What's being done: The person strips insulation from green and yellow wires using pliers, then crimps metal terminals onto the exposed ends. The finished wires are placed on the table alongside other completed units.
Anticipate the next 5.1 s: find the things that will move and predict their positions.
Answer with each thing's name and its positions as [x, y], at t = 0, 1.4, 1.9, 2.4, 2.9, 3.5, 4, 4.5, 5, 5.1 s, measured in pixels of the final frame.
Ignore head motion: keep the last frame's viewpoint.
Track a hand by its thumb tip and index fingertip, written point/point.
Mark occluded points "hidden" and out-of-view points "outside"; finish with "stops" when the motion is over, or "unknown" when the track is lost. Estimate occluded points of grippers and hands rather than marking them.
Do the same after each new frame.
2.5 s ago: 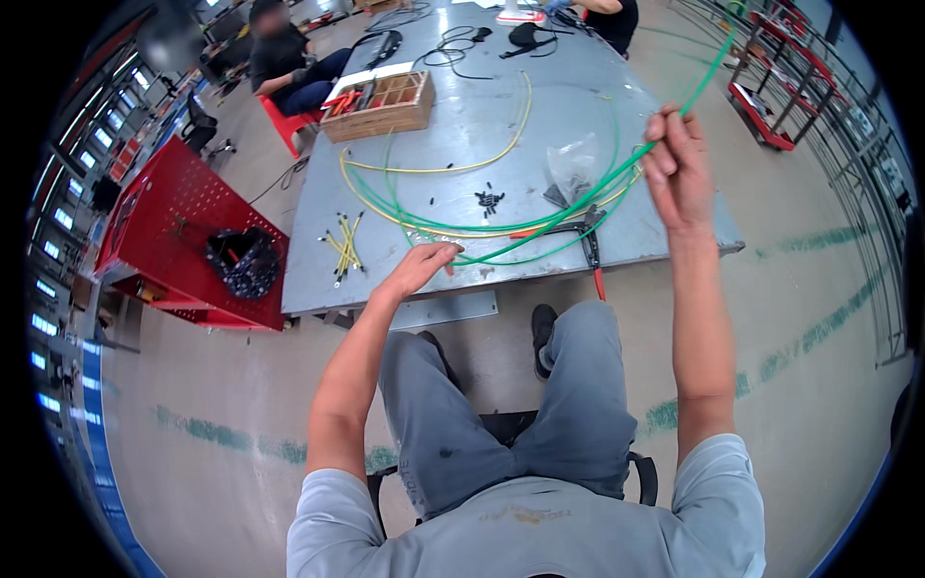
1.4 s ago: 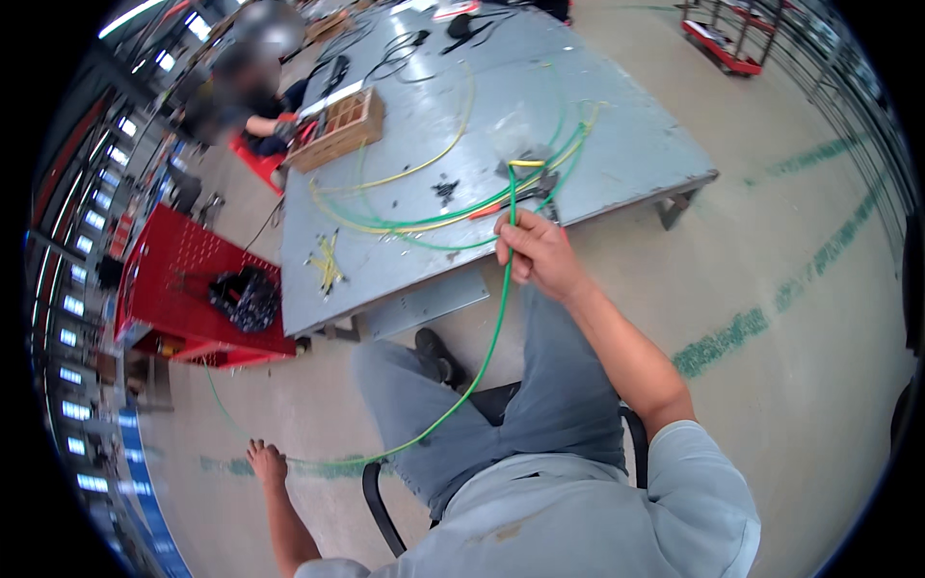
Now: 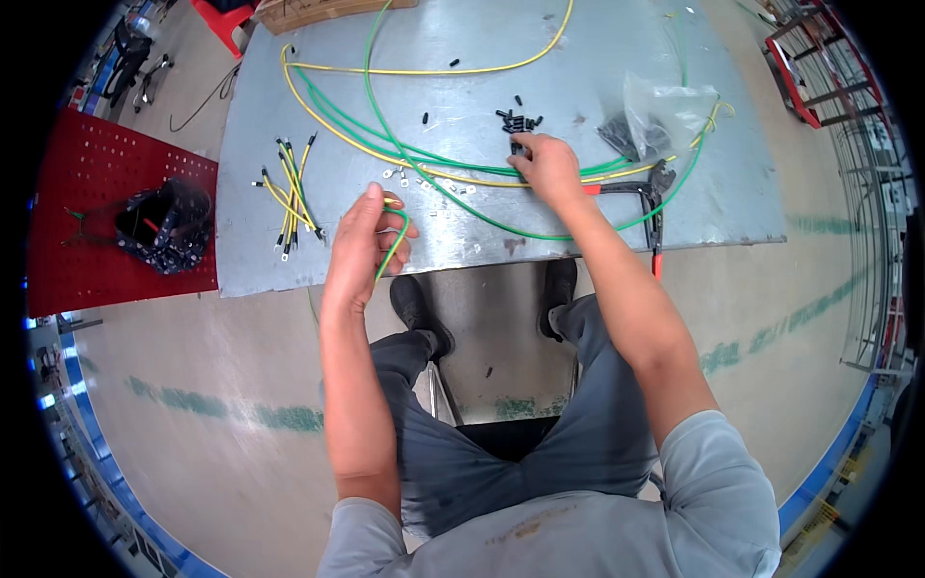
long green and yellow wire: [393, 249] [400, 242] [399, 238] [388, 236] [362, 242] [362, 250] [401, 256] [376, 250] [373, 254] [369, 254]
red-handled crimping pliers: [647, 199] [647, 199] [647, 199] [647, 199] [647, 199] [647, 199] [647, 199] [647, 199] [665, 208] [689, 206]
small black sleeve: [516, 147] [416, 205] [407, 199] [391, 196] [355, 206] [382, 213] [404, 219] [370, 203] stops
metal ring terminal: hidden hidden hidden hidden hidden hidden [420, 218] [386, 205] stops
left hand: [373, 183]/[399, 207] [394, 186]/[414, 206] [395, 186]/[414, 198] [378, 185]/[400, 194] [340, 182]/[368, 197] [364, 191]/[373, 200] [427, 214]/[428, 207] [389, 196]/[390, 187] [382, 199]/[385, 196] [380, 198]/[383, 195]
right hand: [513, 160]/[515, 143] [428, 210]/[419, 191] [417, 193]/[407, 189] [404, 195]/[399, 211] [444, 178]/[449, 180] [432, 213]/[435, 207] [436, 200]/[434, 193] [663, 224]/[682, 227] [673, 230]/[678, 230] [706, 221]/[711, 229]

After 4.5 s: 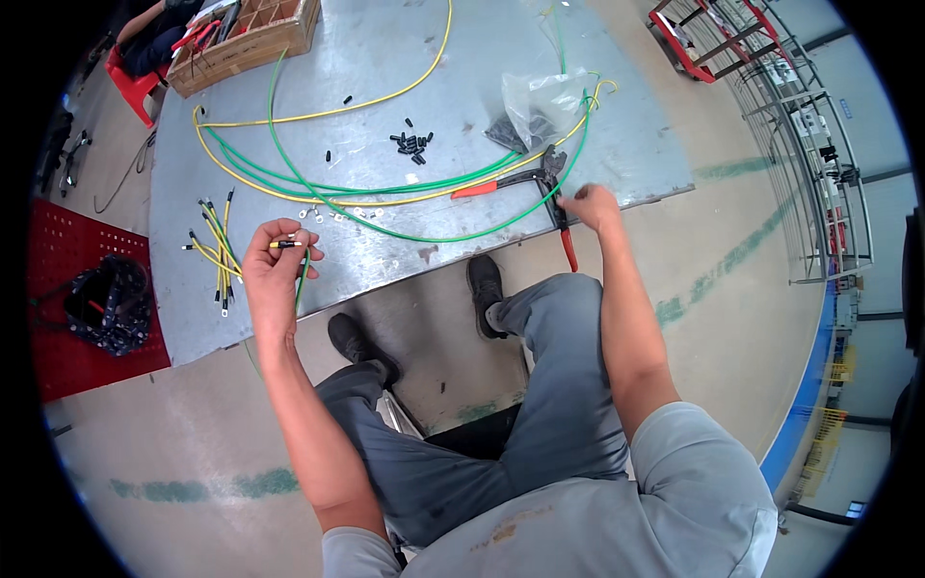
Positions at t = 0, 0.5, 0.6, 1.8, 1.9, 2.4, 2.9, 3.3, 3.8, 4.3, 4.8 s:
long green and yellow wire: [301, 286] [298, 290] [295, 291] [246, 377] [249, 371] [319, 273] [253, 365] [252, 361] [327, 294] [324, 306] [313, 307]
red-handled crimping pliers: [541, 185] [557, 186] [578, 177] [383, 151] [397, 151] [413, 217] [404, 212] [380, 219] [390, 216] [388, 225] [370, 284]
small black sleeve: [286, 244] [285, 245] [282, 246] [297, 253] [302, 253] [313, 251] [333, 263] [332, 262] [331, 260] hidden hidden
metal ring terminal: [301, 243] [299, 244] [296, 245] hidden hidden [324, 251] [343, 262] [343, 262] [343, 262] [337, 245] [331, 246]
left hand: [302, 233]/[301, 226] [296, 237]/[299, 235] [295, 237]/[296, 234] [299, 226]/[310, 235] [311, 226]/[321, 235] [316, 226]/[320, 208] [328, 244]/[339, 217] [328, 260]/[349, 221] [324, 241]/[350, 227] [326, 250]/[348, 233] [316, 248]/[324, 235]
right hand: [560, 202]/[580, 200] [570, 204]/[575, 203] [598, 187]/[605, 192] [444, 143]/[369, 155] [453, 137]/[373, 152] [443, 234]/[369, 221] [440, 216]/[348, 215] [412, 220]/[336, 232] [425, 218]/[340, 227] [423, 228]/[336, 236] [402, 287]/[332, 311]

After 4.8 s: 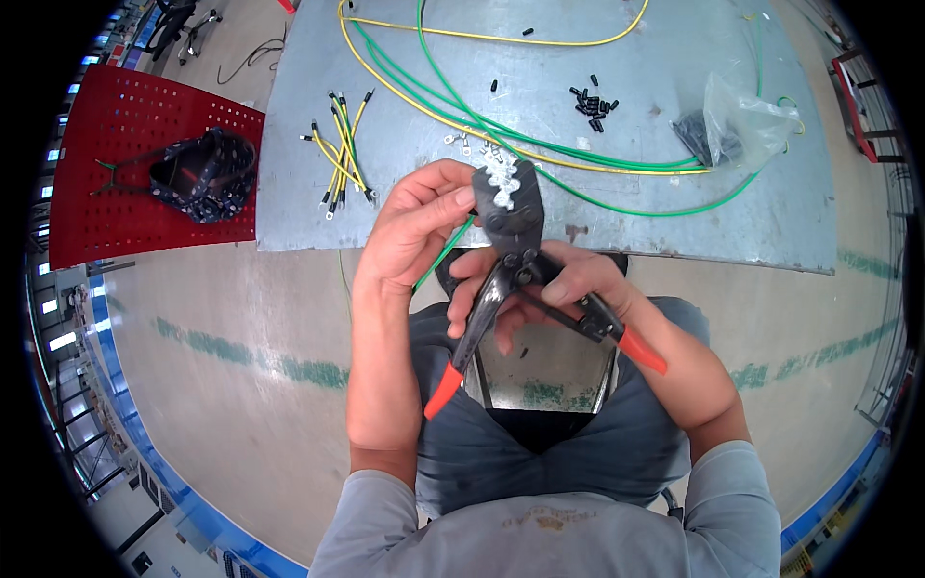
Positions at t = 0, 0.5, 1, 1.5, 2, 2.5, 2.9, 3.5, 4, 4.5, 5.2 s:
long green and yellow wire: [438, 260] [435, 271] [437, 272] [435, 273] [447, 226] [459, 227] [469, 219] [378, 289] [376, 292] [455, 157] [467, 254]
red-handled crimping pliers: [519, 270] [499, 281] [501, 280] [499, 279] [527, 241] [493, 266] [499, 262] [493, 252] [485, 223] [488, 186] [502, 199]
small black sleeve: hidden hidden hidden hidden [460, 189] [464, 180] [475, 177] hidden hidden hidden hidden
metal ring terminal: [483, 198] [477, 197] [482, 201] [477, 201] [479, 193] [482, 184] [491, 180] hidden hidden hidden hidden
left hand: [464, 195]/[478, 181] [450, 201]/[479, 185] [456, 203]/[475, 192] [451, 204]/[473, 189] [446, 165]/[468, 150] [445, 154]/[462, 134] [456, 153]/[470, 134] [478, 165]/[488, 142] [453, 139]/[456, 105] [436, 112]/[426, 66] [452, 132]/[438, 74]
right hand: [557, 293]/[460, 277] [539, 313]/[442, 296] [536, 312]/[446, 297] [517, 318]/[444, 294] [517, 270]/[479, 235] [473, 294]/[455, 260] [480, 286]/[464, 253] [480, 275]/[471, 246] [466, 240]/[458, 216] [463, 198]/[474, 169] [477, 215]/[484, 182]

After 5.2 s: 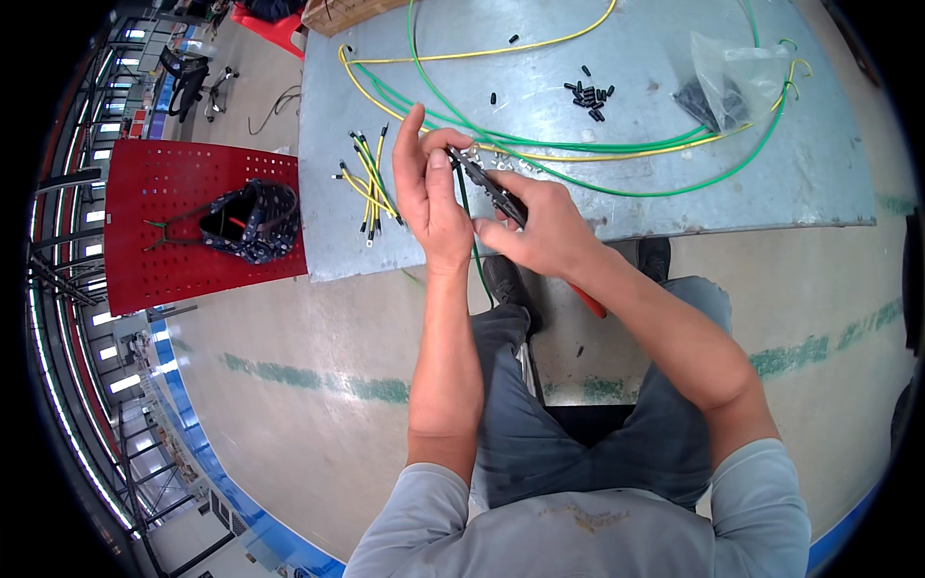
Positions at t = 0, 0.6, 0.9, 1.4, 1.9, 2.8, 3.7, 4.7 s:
long green and yellow wire: [477, 260] [475, 280] [477, 285] [451, 289] [440, 301] [454, 281] [445, 287] [451, 282]
red-handled crimping pliers: [507, 205] [492, 209] [493, 194] [464, 179] [485, 193] [490, 191] [490, 196] [480, 189]
small black sleeve: hidden hidden [434, 171] [388, 167] [392, 182] [413, 176] [408, 185] hidden
metal ring terminal: hidden hidden hidden [407, 140] [420, 151] hidden [418, 152] [425, 152]
left hand: [443, 156]/[420, 107] [438, 165]/[398, 122] [446, 151]/[397, 113] [417, 142]/[352, 123] [422, 161]/[354, 140] [433, 164]/[375, 131] [410, 188]/[407, 173] [407, 187]/[410, 168]
right hand: [485, 223]/[490, 193] [486, 229]/[488, 216] [479, 210]/[484, 197] [449, 201]/[445, 169] [477, 217]/[490, 203] [470, 206]/[490, 202] [487, 221]/[494, 207] [472, 209]/[480, 198]

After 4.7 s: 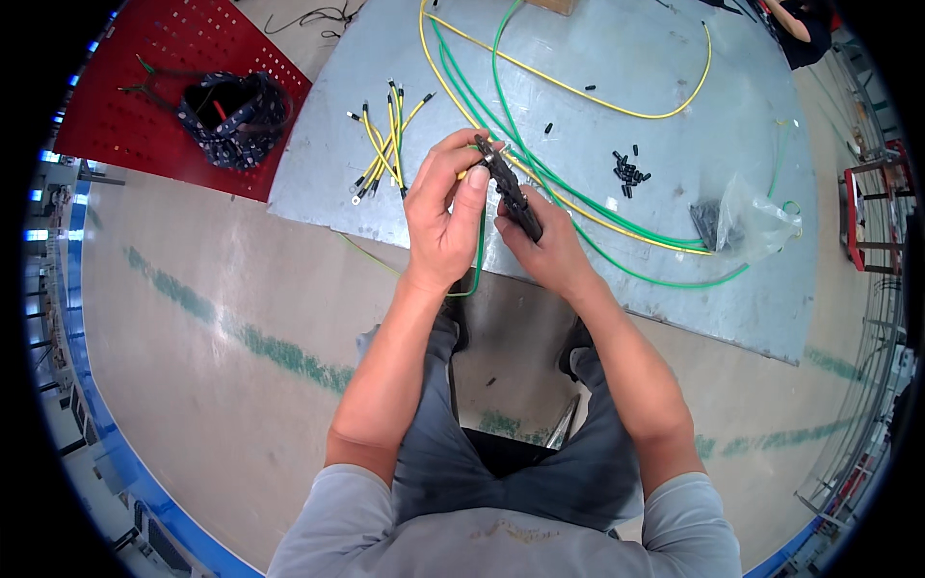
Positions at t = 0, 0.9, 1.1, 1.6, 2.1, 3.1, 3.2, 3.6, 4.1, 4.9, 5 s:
long green and yellow wire: [473, 288] [478, 292] [480, 295] [476, 290] [474, 287] [541, 397] [559, 437] outside outside outside outside
red-handled crimping pliers: [517, 207] [528, 219] [533, 221] [526, 213] [516, 205] [697, 264] [720, 309] [689, 542] outside outside outside
small black sleeve: hidden hidden hidden hidden hidden [571, 318] [590, 374] outside outside outside outside
metal ring terminal: [497, 147] [505, 153] [510, 155] [511, 155] [532, 188] [598, 309] [618, 367] outside hidden hidden hidden
left hand: [478, 173]/[484, 155] [482, 175]/[488, 163] [486, 178]/[492, 163] [485, 177]/[491, 161] [476, 171]/[483, 155] [570, 336]/[573, 314] [584, 392]/[590, 364] outside outside outside outside
right hand: [501, 221]/[512, 215] [519, 238]/[516, 215] [520, 240]/[519, 220] [510, 232]/[517, 220] [493, 220]/[509, 218] [638, 314]/[624, 297] [648, 364]/[634, 341] [619, 577]/[611, 563] outside outside outside

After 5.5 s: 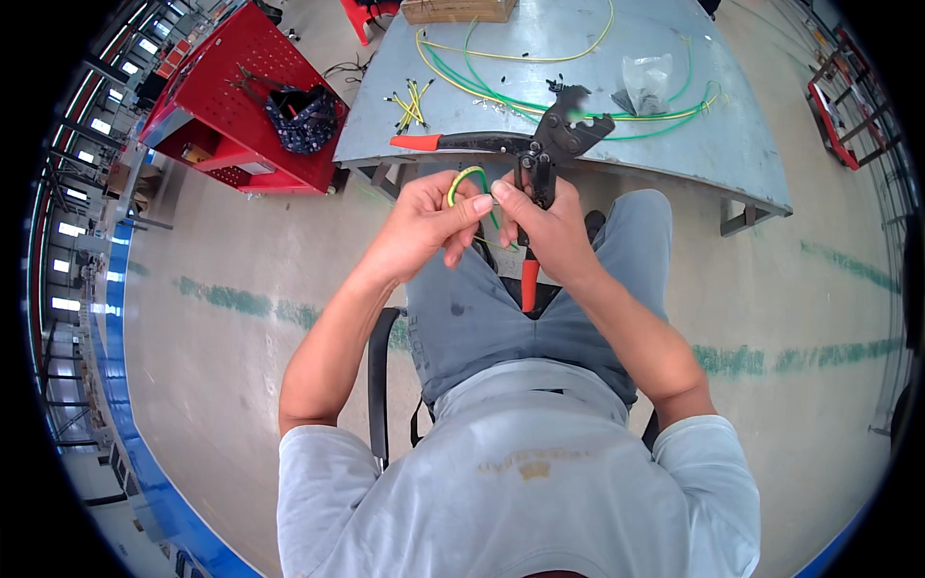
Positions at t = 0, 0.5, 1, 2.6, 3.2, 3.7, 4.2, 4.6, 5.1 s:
long green and yellow wire: [494, 220] [479, 217] [509, 169] [251, 208] [231, 229] [486, 140] [501, 235] [510, 212] [523, 187]
red-handled crimping pliers: [535, 156] [520, 125] [582, 11] [553, 158] [602, 157] [603, 124] [580, 122] [572, 115] [565, 108]
left hand: [489, 199]/[476, 216] [446, 149]/[458, 171] [494, 199]/[541, 229] unknown
right hand: [499, 191]/[501, 199] [487, 164]/[485, 150] [548, 46]/[552, 62] [549, 168]/[559, 180] [582, 164]/[589, 174] [587, 125]/[581, 139] [561, 131]/[562, 138] [556, 125]/[557, 137] [554, 114]/[553, 130]

